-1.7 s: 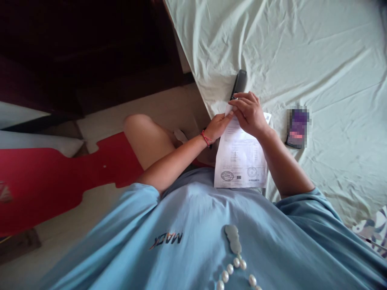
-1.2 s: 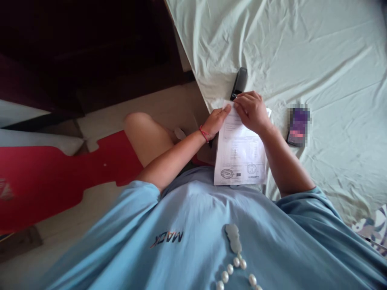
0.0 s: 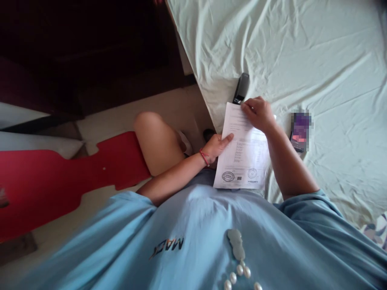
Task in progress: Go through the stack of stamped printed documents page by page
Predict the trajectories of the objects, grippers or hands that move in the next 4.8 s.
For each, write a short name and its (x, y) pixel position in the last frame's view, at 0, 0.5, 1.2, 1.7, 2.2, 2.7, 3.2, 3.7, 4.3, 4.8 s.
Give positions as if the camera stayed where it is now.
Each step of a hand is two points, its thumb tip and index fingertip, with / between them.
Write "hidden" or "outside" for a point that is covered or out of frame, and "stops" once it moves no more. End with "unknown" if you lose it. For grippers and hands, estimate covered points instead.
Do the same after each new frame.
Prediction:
stack of stamped printed documents: (243, 147) (245, 143) (247, 141) (248, 144) (246, 143) (247, 143) (240, 140) (236, 143) (239, 141) (240, 130)
left hand: (236, 133)/(235, 145) (231, 134)/(228, 147) (229, 143)/(222, 156) (226, 146)/(221, 158) (226, 146)/(221, 158) (226, 146)/(222, 158) (218, 147)/(214, 160) (213, 150)/(211, 161) (222, 163)/(226, 160) (219, 154)/(223, 156)
right hand: (241, 104)/(242, 112) (244, 102)/(244, 108) (245, 99)/(245, 105) (233, 68)/(234, 58) (228, 75)/(228, 65) (226, 78)/(224, 69) (276, 78)/(270, 76) (259, 133)/(259, 138) (262, 141)/(258, 143) (261, 134)/(255, 138)

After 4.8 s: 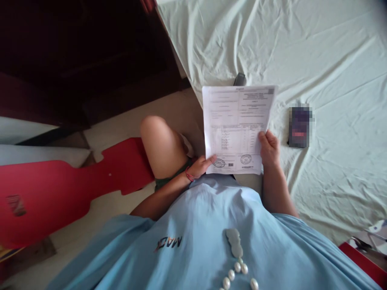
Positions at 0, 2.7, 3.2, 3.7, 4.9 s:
stack of stamped printed documents: (237, 130) (242, 129) (243, 130) (238, 132) (242, 141)
right hand: (259, 132)/(253, 136) (263, 130)/(266, 143) (262, 131)/(266, 143) (261, 132)/(260, 141) (263, 136)/(261, 141)

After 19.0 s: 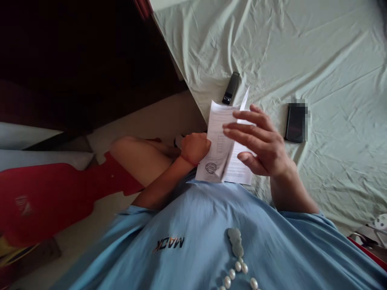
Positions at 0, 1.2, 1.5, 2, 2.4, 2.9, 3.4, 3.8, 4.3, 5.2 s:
stack of stamped printed documents: (227, 143) (230, 143) (230, 142) (231, 143) (231, 141) (266, 97) (282, 100) (269, 100) (254, 114) (238, 132)
left hand: (209, 139)/(208, 144) (208, 137)/(207, 146) (209, 138)/(205, 147) (208, 137)/(210, 144) (211, 138)/(214, 142) (218, 113)/(229, 114) (232, 116)/(235, 107) (227, 113)/(232, 121) (217, 126)/(218, 133) (217, 109)/(224, 116)
right hand: (231, 149)/(218, 130) (253, 143)/(256, 150) (252, 143)/(256, 151) (252, 144)/(255, 151) (252, 145)/(256, 150) (264, 138)/(264, 136) (262, 134)/(269, 123) (261, 129)/(262, 124) (257, 134)/(257, 131) (245, 150)/(243, 146)

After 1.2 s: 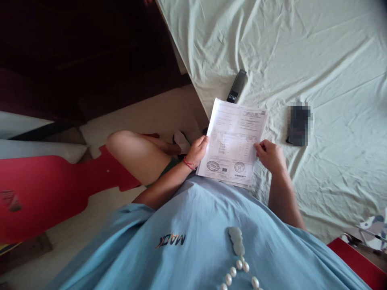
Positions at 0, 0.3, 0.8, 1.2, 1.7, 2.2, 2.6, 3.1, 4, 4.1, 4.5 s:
stack of stamped printed documents: (233, 143) (233, 142) (234, 143) (233, 141) (275, 99) (290, 103) (276, 102) (260, 115) (242, 133) (242, 135) (238, 143)
left hand: (210, 135)/(209, 145) (211, 137)/(207, 146) (211, 136)/(212, 143) (215, 137)/(217, 141) (227, 113)/(236, 114) (239, 116)/(241, 107) (233, 113)/(237, 121) (221, 126)/(221, 132) (223, 108)/(229, 115) (224, 111)/(227, 120) (235, 121)/(230, 133)
right hand: (255, 144)/(258, 151) (255, 144)/(258, 152) (255, 145)/(257, 152) (254, 146)/(258, 151) (269, 141)/(269, 138) (266, 136)/(274, 125) (266, 131)/(266, 126) (261, 136)/(261, 132) (248, 151)/(245, 147) (252, 148)/(249, 146) (261, 109)/(259, 96)

